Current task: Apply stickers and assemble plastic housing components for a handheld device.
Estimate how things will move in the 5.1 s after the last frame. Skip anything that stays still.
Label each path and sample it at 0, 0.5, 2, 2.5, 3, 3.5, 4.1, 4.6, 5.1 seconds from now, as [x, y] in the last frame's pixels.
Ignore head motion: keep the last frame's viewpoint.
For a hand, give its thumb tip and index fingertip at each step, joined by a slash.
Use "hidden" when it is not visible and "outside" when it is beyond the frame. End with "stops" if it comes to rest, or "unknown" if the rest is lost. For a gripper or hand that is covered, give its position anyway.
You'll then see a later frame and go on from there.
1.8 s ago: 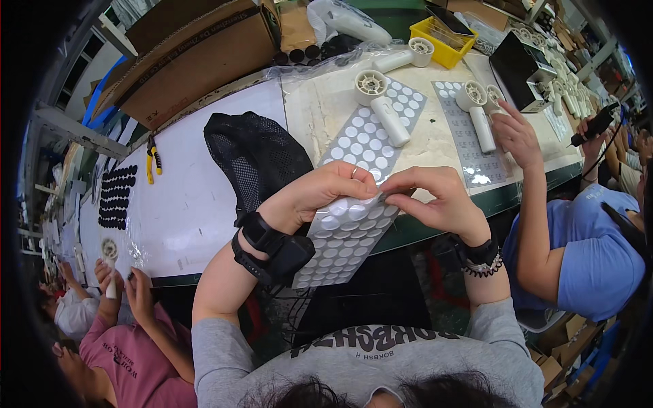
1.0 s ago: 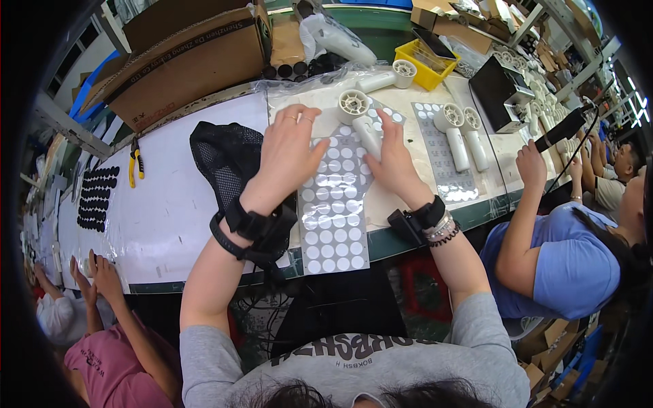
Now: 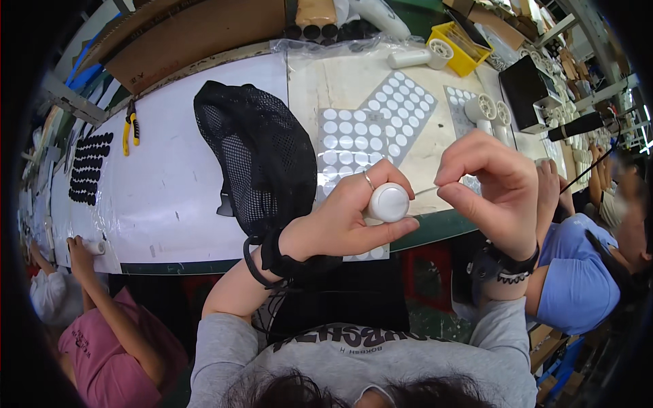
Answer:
white handheld fan housing: [389, 202] [381, 209] [375, 213] [375, 215] [374, 215] [375, 209] [376, 204] [379, 209] [393, 211]
small round label sticker: [425, 191] [391, 212] [382, 215] [381, 217] [379, 218] [380, 214] [380, 208] [380, 216] hidden
left hand: [408, 226]/[404, 201] [394, 230]/[392, 205] [394, 227]/[392, 203] [396, 229]/[392, 205] [396, 231]/[391, 206] [404, 232]/[393, 201] [401, 228]/[390, 201] [394, 236]/[388, 203] [384, 215]/[394, 203]
right hand: [442, 186]/[444, 172] [404, 203]/[401, 197] [397, 207]/[393, 202] [400, 209]/[393, 202] [394, 214]/[383, 202] [389, 229]/[378, 204] [383, 230]/[382, 212] [369, 242]/[375, 200] [369, 233]/[387, 197]

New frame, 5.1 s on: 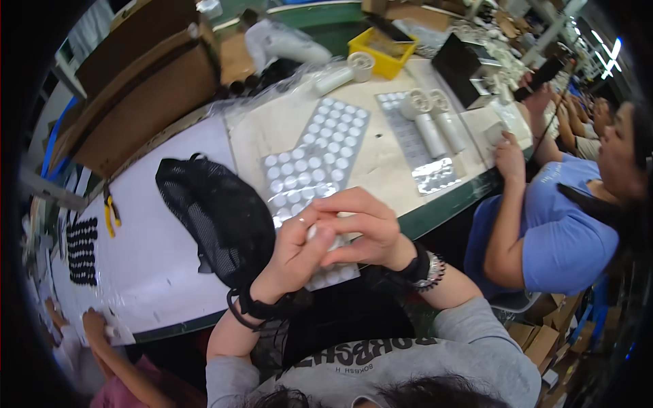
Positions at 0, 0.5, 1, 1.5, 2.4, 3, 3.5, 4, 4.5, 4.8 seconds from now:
white handheld fan housing: [322, 239] [137, 255] [132, 258] [146, 248] [131, 249] [131, 249] hidden hidden hidden hidden
white handheld fan housing: [423, 122] [423, 116] [418, 121] [335, 132] [320, 119] [307, 138] [310, 140] [309, 142] [309, 139] [306, 137]
left hand: [327, 241]/[340, 226] [100, 267]/[109, 271] [129, 271]/[124, 275] [163, 273]/[147, 248] [178, 226]/[167, 203] [307, 150]/[273, 110] [322, 161]/[264, 113] [325, 165]/[263, 113] [307, 158]/[285, 126] [305, 156]/[288, 132]
right hand: [322, 260]/[325, 225] [426, 133]/[441, 118] [408, 139]/[413, 136] [345, 138]/[327, 145] [332, 122]/[322, 128] [324, 131]/[296, 142] [327, 136]/[291, 146] [328, 137]/[295, 154] [323, 137]/[302, 146] [317, 140]/[301, 139]

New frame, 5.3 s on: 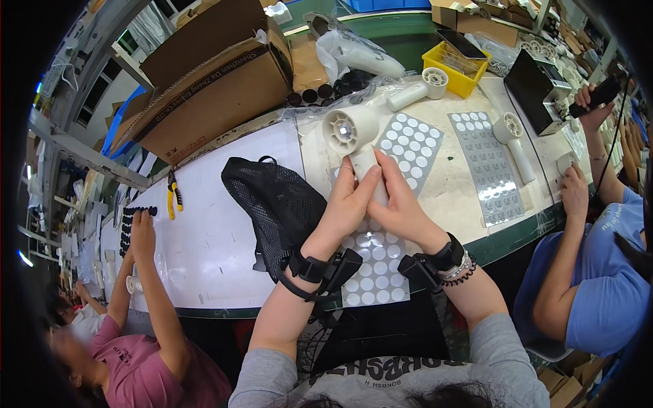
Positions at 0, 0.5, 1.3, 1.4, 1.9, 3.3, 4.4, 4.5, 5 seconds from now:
white handheld fan housing: [360, 153] [362, 167] [336, 154] [332, 155] [328, 157] [341, 177] [342, 174] [343, 174] [348, 170]
white handheld fan housing: [514, 145] [514, 141] [422, 128] [405, 135] [407, 145] [407, 147] [397, 149] stops
left hand: [373, 166]/[372, 146] [349, 171]/[390, 160] [321, 151]/[352, 143] [317, 151]/[347, 144] [315, 151]/[350, 146] [327, 166]/[356, 167] [334, 167]/[354, 167] [336, 167]/[355, 168] [348, 169]/[357, 166]
right hand: [365, 192]/[371, 151] [524, 153]/[538, 139] [411, 156]/[409, 137] [406, 152]/[398, 144] [423, 147]/[398, 153] [420, 149]/[404, 155] [397, 165]/[402, 151] stops

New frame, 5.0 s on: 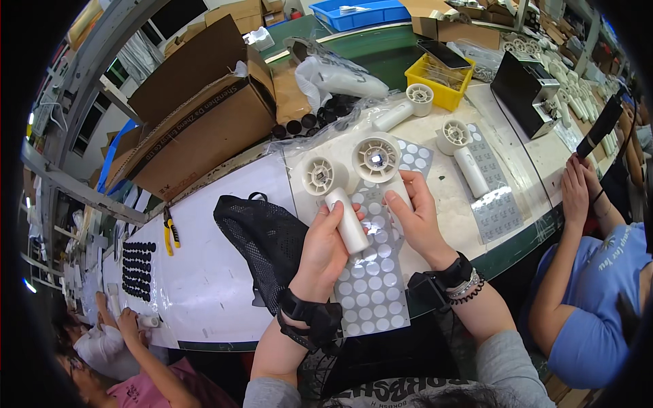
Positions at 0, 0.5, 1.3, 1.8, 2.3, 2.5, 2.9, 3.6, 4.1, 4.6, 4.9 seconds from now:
white handheld fan housing: [337, 202] [340, 202] [337, 164] stops
white handheld fan housing: [388, 176] [388, 175] [379, 187] [366, 198] [363, 201] stops
left hand: [336, 202]/[346, 197] [342, 203]/[348, 196] [345, 212]/[328, 179] [332, 206]/[329, 194] [333, 206]/[330, 196] [333, 210]/[330, 200] [330, 207]/[325, 200] stops
right hand: [388, 194]/[391, 176] [389, 195]/[392, 175] [382, 209]/[385, 185] [371, 228]/[377, 194] [368, 233]/[374, 200] stops

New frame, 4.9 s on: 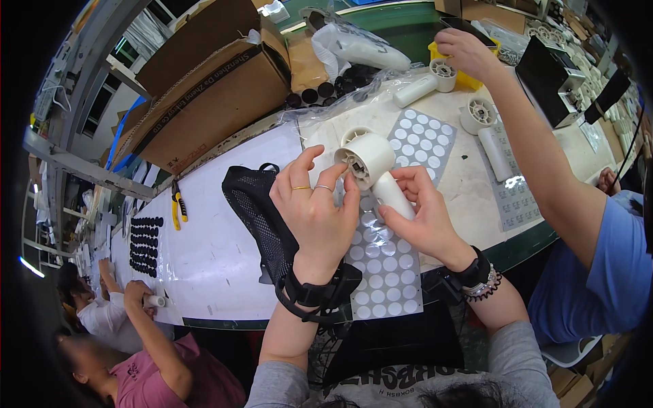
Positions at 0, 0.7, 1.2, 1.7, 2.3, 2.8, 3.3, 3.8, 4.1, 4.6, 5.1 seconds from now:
white handheld fan housing: [374, 180] [378, 181] [399, 173] [380, 188] [375, 183] stops
left hand: [343, 180]/[340, 170] [346, 183]/[345, 175] [383, 230]/[385, 225] [355, 183]/[346, 165] [350, 183]/[340, 177] [349, 184]/[339, 176] [348, 182]/[340, 175] [344, 179]/[339, 175] stops

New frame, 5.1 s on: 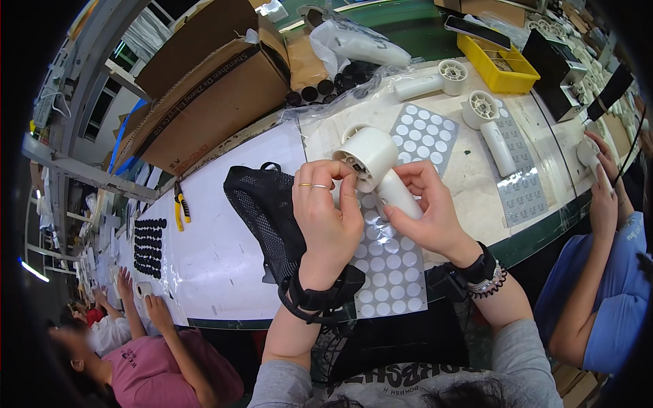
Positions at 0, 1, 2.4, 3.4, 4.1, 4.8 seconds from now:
white handheld fan housing: [353, 131] [353, 131] [381, 154] [496, 240] [528, 243] [510, 209]
white handheld fan housing: [383, 174] [412, 157] [433, 150] hidden [400, 134] [481, 145]
left hand: [345, 178]/[344, 176] [444, 311]/[451, 304] [379, 179]/[357, 148] [419, 190]/[460, 187] [436, 178]/[480, 185] [471, 172]/[445, 140]
right hand: [387, 209]/[396, 171] [434, 154]/[420, 136] [433, 162]/[428, 127] [394, 181]/[394, 149] [419, 169]/[407, 149] [482, 317]/[529, 237]

